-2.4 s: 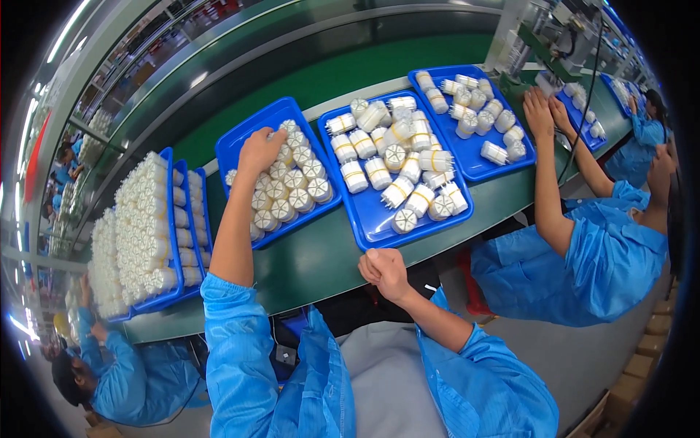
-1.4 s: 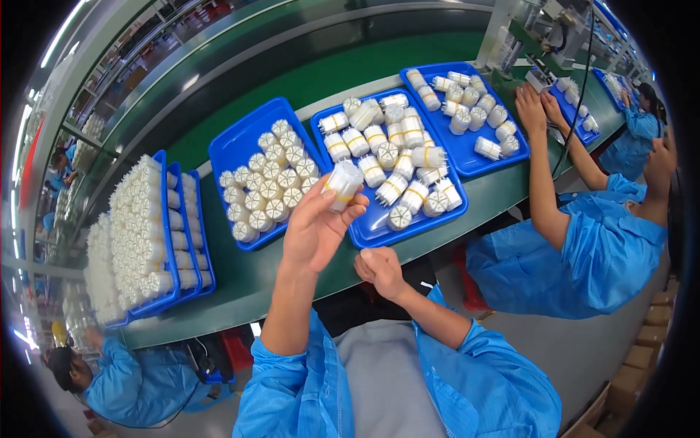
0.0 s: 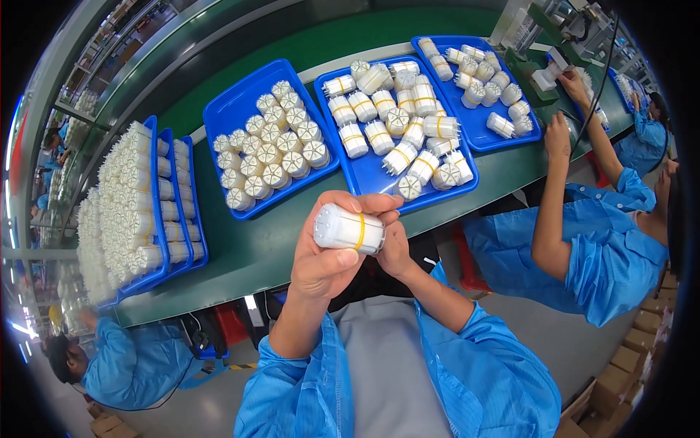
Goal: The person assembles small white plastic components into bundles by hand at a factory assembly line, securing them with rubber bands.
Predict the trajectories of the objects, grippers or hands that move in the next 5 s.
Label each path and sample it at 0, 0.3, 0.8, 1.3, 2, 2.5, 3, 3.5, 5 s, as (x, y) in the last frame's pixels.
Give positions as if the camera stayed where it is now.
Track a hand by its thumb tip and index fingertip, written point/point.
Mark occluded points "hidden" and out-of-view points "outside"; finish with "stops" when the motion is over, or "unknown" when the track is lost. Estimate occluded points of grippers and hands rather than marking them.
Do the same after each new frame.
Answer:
white banded component bundle: (349, 230) (357, 247) (361, 252) (349, 241) (366, 251) (366, 250) (357, 245) (349, 246) (252, 117)
gold-handled pick tool: hidden hidden hidden hidden (408, 255) (398, 251) (432, 239) (408, 250) hidden
left hand: (354, 257)/(354, 207) (382, 269)/(370, 236) (367, 250)/(382, 239) (347, 246)/(367, 212) (371, 255)/(369, 216) (369, 252)/(370, 221) (375, 256)/(367, 217) (359, 255)/(356, 214) (395, 121)/(386, 99)
right hand: (372, 222)/(375, 249) (374, 220)/(376, 250) (371, 220)/(378, 249) (373, 221)/(377, 250) (535, 273)/(483, 292) (511, 263)/(466, 285) (548, 230)/(509, 262) (499, 226)/(470, 260) (366, 232)/(375, 254)

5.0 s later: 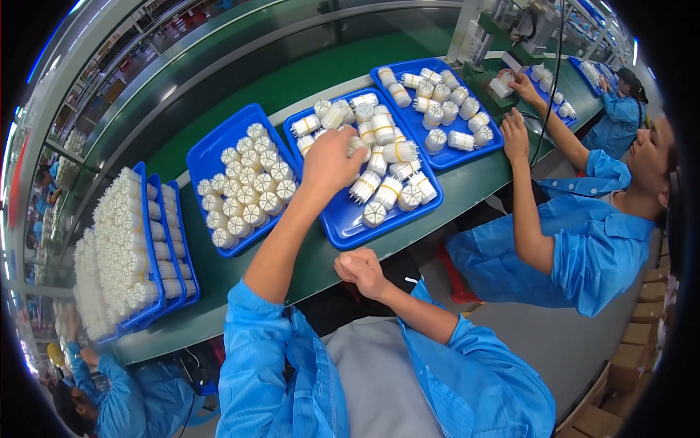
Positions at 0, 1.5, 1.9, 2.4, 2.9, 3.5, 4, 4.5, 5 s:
white banded component bundle: (358, 148) (303, 249) (312, 274) (330, 296) (338, 292) (323, 250) (311, 246) (311, 252) (307, 256)
left hand: (363, 152)/(354, 132) (311, 271)/(320, 228) (332, 300)/(314, 272) (364, 298)/(338, 281) (353, 273)/(342, 272) (329, 260)/(322, 228) (325, 259)/(314, 231) (303, 259)/(329, 233) (293, 265)/(328, 237)
right hand: (345, 255)/(356, 276) (353, 252)/(357, 276) (358, 256)/(340, 248) (351, 253)/(359, 275) (351, 253)/(360, 275) (351, 253)/(362, 276) (351, 254)/(362, 275) (352, 251)/(348, 277) (350, 255)/(357, 277)

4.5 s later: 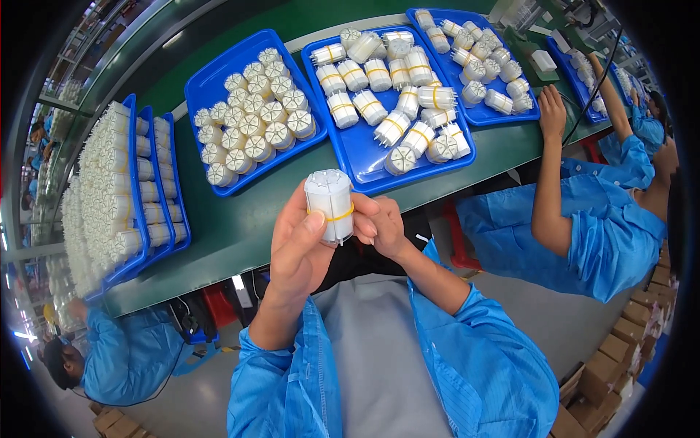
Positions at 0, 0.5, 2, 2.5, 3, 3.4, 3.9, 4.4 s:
white banded component bundle: (329, 206) (323, 211) (340, 245) (348, 254) (350, 254) (349, 254) (347, 251) (350, 248)
gold-handled pick tool: hidden hidden (394, 229) (375, 240) (370, 243) (375, 238) (361, 243) (367, 244)
left hand: (314, 212)/(346, 179) (300, 219)/(344, 185) (362, 271)/(364, 224) (372, 275)/(370, 237) (373, 263)/(367, 233) (372, 264)/(367, 235) (373, 262)/(367, 235) (373, 258)/(367, 231)
right hand: (366, 202)/(358, 231) (362, 206)/(367, 232) (519, 169)/(484, 228) (490, 169)/(461, 230) (454, 170)/(442, 233) (465, 170)/(451, 229) (441, 179)/(432, 235) (464, 187)/(444, 241)

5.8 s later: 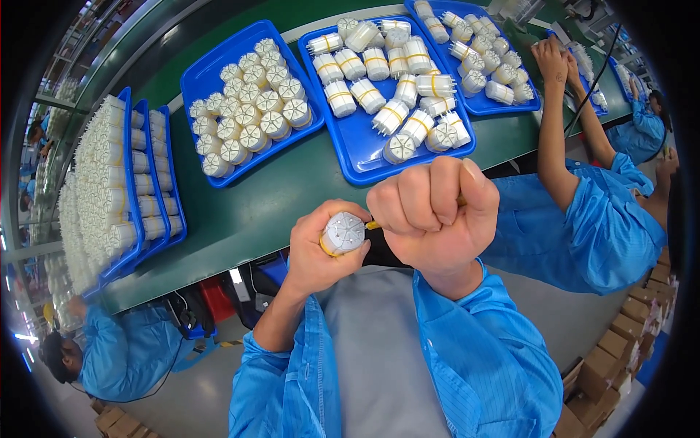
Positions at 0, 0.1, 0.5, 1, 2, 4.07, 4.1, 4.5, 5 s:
white banded component bundle: (342, 234) (342, 235) (325, 211) (200, 82) (212, 89) stops
white banded component bundle: (398, 149) (398, 149) (398, 149) (398, 149) (367, 135) (362, 216) (363, 215) (357, 204) (358, 214)
gold-handled pick tool: (374, 226) (371, 226) (387, 202) hidden hidden (390, 207) (388, 207) (412, 192) (394, 204)
left hand: (366, 244)/(361, 217) (366, 244)/(362, 219) (346, 229)/(331, 180) (212, 79)/(196, 70) (357, 146)/(347, 130) (385, 231)/(381, 198) (385, 230)/(380, 197) (367, 214)/(378, 183) (374, 226)/(378, 189)
right hand: (471, 162)/(450, 219) (465, 165)/(446, 220) (477, 136)/(458, 187) (343, 199)/(360, 218) (339, 204)/(352, 222) (513, 192)/(470, 228) (508, 189)/(468, 226) (532, 164)/(496, 206) (516, 177)/(474, 218)

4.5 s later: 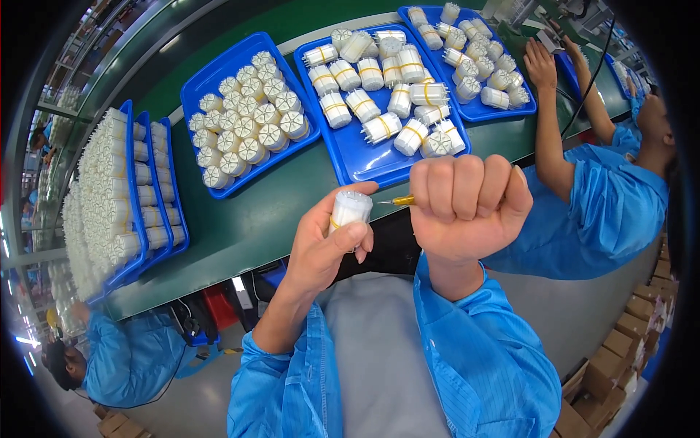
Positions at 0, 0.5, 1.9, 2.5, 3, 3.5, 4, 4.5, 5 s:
white banded component bundle: (350, 215) (352, 224) (348, 224) (350, 222) (352, 222) (342, 224) (339, 232) (332, 219) (241, 111)
gold-handled pick tool: (402, 201) (385, 214) (372, 214) (383, 208) (376, 201) (389, 200) hidden hidden hidden
left hand: (361, 224)/(373, 192) (369, 235)/(373, 199) (364, 232)/(365, 196) (354, 225)/(367, 192) (351, 222)/(370, 190) (326, 224)/(363, 189) (337, 256)/(355, 193) (350, 238)/(338, 193) (240, 111)/(245, 91)
right hand: (521, 170)/(487, 213) (505, 184)/(465, 225) (460, 164)/(442, 211) (490, 166)/(462, 212) (465, 136)/(450, 187) (463, 150)/(450, 191) (393, 169)/(395, 202) (367, 184)/(377, 217) (360, 194)/(370, 221)

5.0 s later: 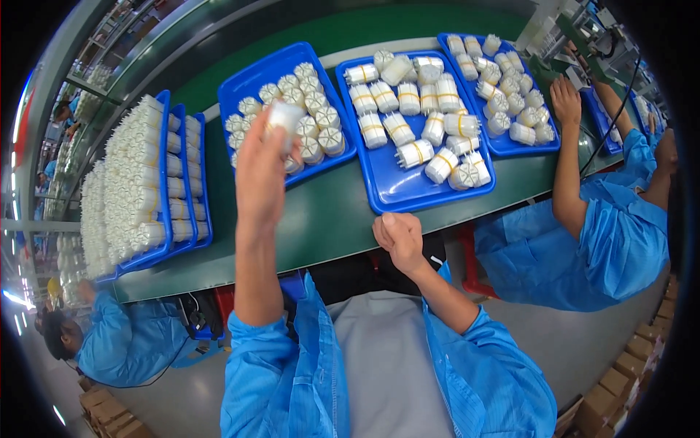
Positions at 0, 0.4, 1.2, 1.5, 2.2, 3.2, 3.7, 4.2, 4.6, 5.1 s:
white banded component bundle: (282, 124) (268, 68) (274, 76) stops
white banded component bundle: (460, 126) (460, 126) (464, 118) (382, 140) (287, 224) (254, 281) (267, 248) (272, 243) (278, 256) (281, 256)
gold-handled pick tool: hidden hidden hidden hidden hidden hidden hidden (349, 245) (297, 270) (285, 270)
left hand: (281, 123)/(284, 103) (278, 69)/(268, 60) (460, 131)/(466, 108) (368, 142)/(380, 123) (285, 225)/(314, 189) (291, 280)/(243, 269) (279, 238)/(261, 239) (285, 239)/(269, 218) (294, 248)/(274, 230) (299, 251)/(274, 231)
right hand: (386, 216)/(393, 242) (384, 216)/(390, 243) (374, 215)/(382, 242) (380, 214)/(384, 241) (393, 206)/(398, 238) (398, 208)/(402, 239) (399, 213)/(403, 242) (422, 216)/(407, 257) (382, 340)/(359, 322) (335, 377)/(330, 338)

